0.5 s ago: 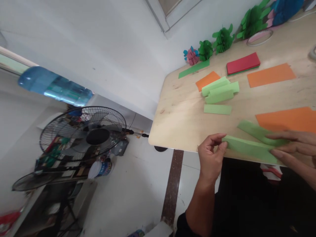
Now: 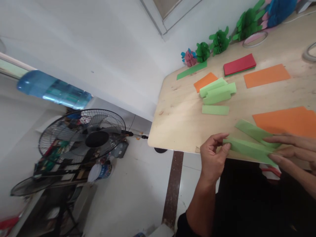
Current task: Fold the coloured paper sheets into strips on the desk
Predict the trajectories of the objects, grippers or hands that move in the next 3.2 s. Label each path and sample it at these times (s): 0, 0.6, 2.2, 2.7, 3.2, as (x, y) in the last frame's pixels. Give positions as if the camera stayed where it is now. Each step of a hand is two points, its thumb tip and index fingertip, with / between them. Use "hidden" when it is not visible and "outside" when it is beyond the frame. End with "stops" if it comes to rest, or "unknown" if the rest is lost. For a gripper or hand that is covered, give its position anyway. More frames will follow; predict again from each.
light green folded paper strip: (248, 149) (246, 146) (244, 150) (233, 141) (234, 142)
left hand: (231, 144)/(228, 135) (227, 143)/(222, 132) (231, 143)/(223, 132) (219, 140)/(220, 128) (231, 145)/(233, 134)

